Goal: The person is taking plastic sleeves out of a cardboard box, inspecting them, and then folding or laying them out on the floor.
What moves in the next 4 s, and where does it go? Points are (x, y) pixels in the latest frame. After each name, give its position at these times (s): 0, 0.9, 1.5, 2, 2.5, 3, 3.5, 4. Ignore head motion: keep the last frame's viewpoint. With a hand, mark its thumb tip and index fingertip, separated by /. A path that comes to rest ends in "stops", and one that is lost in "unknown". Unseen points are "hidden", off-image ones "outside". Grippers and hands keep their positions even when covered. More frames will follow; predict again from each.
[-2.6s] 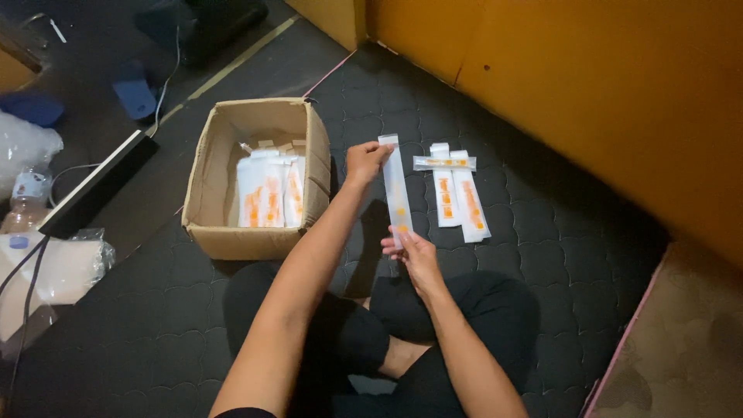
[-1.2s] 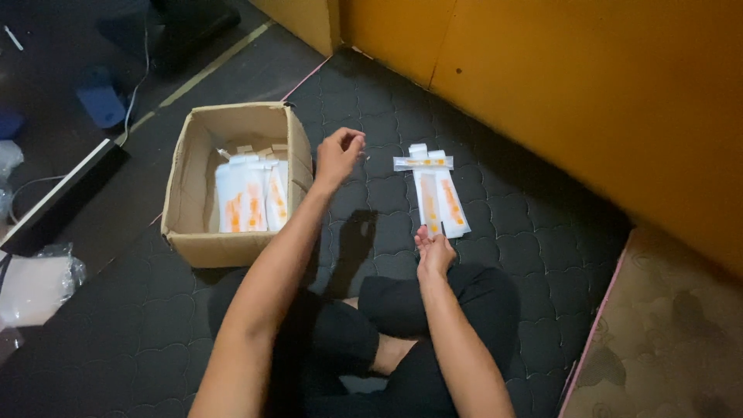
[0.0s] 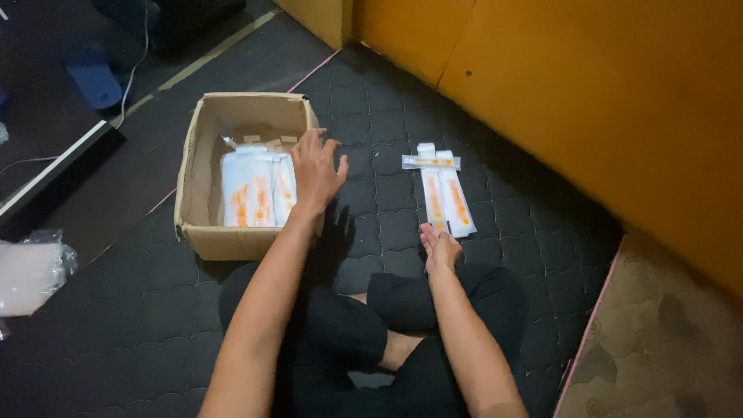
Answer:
clear plastic sleeve with orange print: hidden hidden hidden hidden hidden hidden (277, 184) (317, 180)
left hand: (343, 157)/(338, 147) (347, 154)/(342, 145) (350, 154)/(345, 146) (299, 133)/(291, 125) (270, 174)/(255, 163) (268, 179)/(259, 170) (270, 153)/(259, 160) (278, 159)/(280, 160)
right hand: (442, 232)/(440, 227) (446, 224)/(448, 225) (447, 219)/(452, 219) (421, 196)/(430, 194) (274, 168)/(273, 159) (285, 199)/(295, 192) (275, 163)/(274, 158) (328, 185)/(329, 182)

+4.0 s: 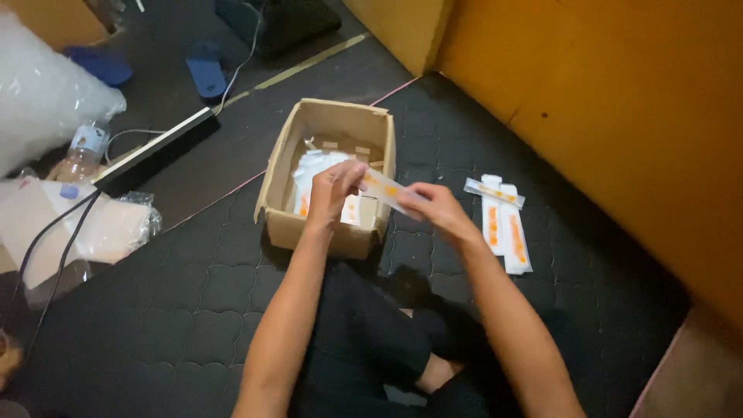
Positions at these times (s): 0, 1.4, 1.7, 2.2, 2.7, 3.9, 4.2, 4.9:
clear plastic sleeve with orange print: (391, 192) (453, 238) stops
left hand: (362, 167)/(362, 168) (422, 228)/(424, 227) (422, 229)/(423, 231) (414, 229)/(418, 230) (414, 236)/(415, 232) (423, 234)/(424, 230) (421, 232)/(421, 234) (418, 232)/(418, 234)
right hand: (400, 198)/(400, 196) (496, 247)/(494, 242) (499, 245)/(497, 244) (501, 247)/(496, 245) (509, 246)/(506, 244) (505, 251)/(508, 247) (506, 252)/(508, 247) (488, 246)/(491, 244)

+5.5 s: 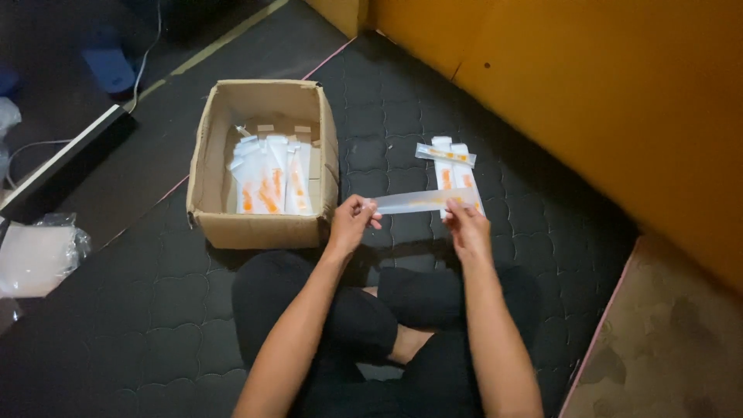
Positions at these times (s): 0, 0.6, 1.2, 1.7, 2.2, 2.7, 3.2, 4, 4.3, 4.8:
clear plastic sleeve with orange print: (420, 202) (426, 212) (411, 225) (407, 201) (407, 203) (405, 205) (404, 190) (403, 211) stops
left hand: (375, 207)/(374, 208) (408, 263)/(411, 265) (416, 176)/(420, 185) (410, 153)/(420, 153) (413, 156)/(421, 158) (413, 158)/(421, 161) (418, 146)/(422, 156) (400, 258)/(404, 253) (400, 254)/(404, 252) (400, 263)/(405, 255)
right hand: (451, 200)/(455, 206) (440, 180)/(435, 178) (412, 194)/(403, 196) (406, 244)/(393, 243) (402, 249)/(390, 246) (400, 251)/(387, 248) (396, 243)/(394, 237) (415, 176)/(412, 157) (406, 172)/(416, 158) (408, 172)/(412, 168)

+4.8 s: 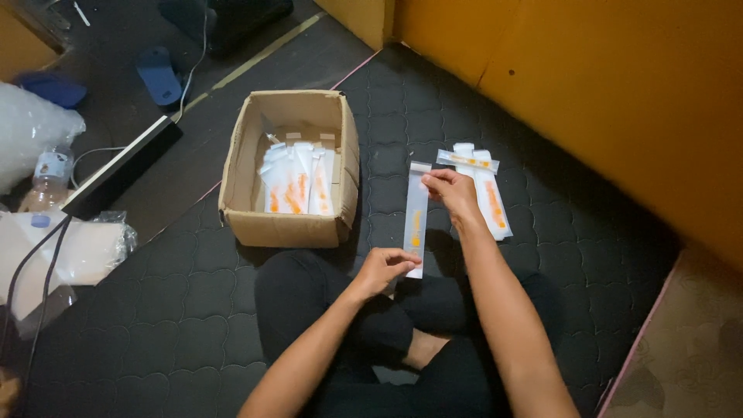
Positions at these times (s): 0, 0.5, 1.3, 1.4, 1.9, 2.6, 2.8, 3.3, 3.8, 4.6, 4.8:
clear plastic sleeve with orange print: (416, 219) (416, 221) (422, 211) (422, 222) (406, 199) (435, 211) stops
left hand: (415, 268)/(420, 260) (413, 268)/(420, 260) (406, 208)/(399, 193) (410, 188)/(411, 183) (377, 160)/(390, 155) (389, 209)/(391, 213) (390, 213)/(389, 219) (384, 213)/(387, 215) stops
right hand: (424, 178)/(429, 174) (424, 179)/(429, 176) (418, 179)/(414, 182) (412, 187)/(409, 186) (416, 222)/(417, 224) (477, 211)/(477, 208) (476, 215)/(475, 209) (476, 222)/(474, 215) (481, 220)/(478, 216) (486, 217)/(483, 216) (488, 217)/(486, 215)

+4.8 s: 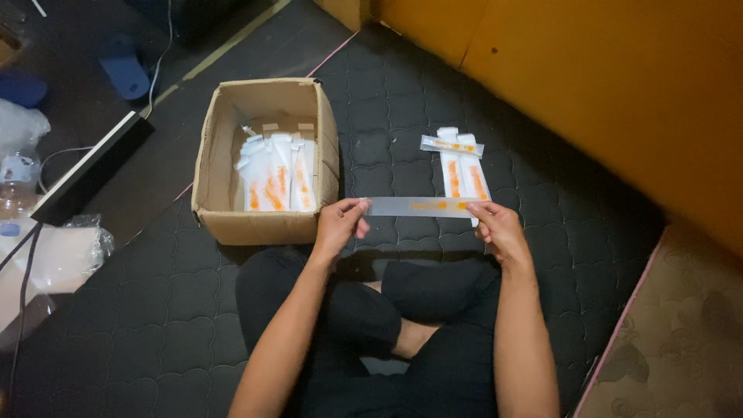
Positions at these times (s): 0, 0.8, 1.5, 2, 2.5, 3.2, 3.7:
clear plastic sleeve with orange print: (420, 207) (417, 209) (417, 212) (418, 212) (421, 215) (425, 216) (438, 226)
left hand: (366, 205)/(369, 203) (372, 209)/(368, 195) (369, 206)/(370, 206) (368, 207)/(368, 206) (370, 209)/(370, 207) (379, 214)/(379, 213) (400, 259)/(403, 256)
right hand: (473, 206)/(471, 204) (465, 211)/(471, 194) (465, 212)/(466, 205) (465, 210)/(467, 205) (387, 212)/(380, 226) (464, 207)/(462, 217) (465, 188)/(454, 189)

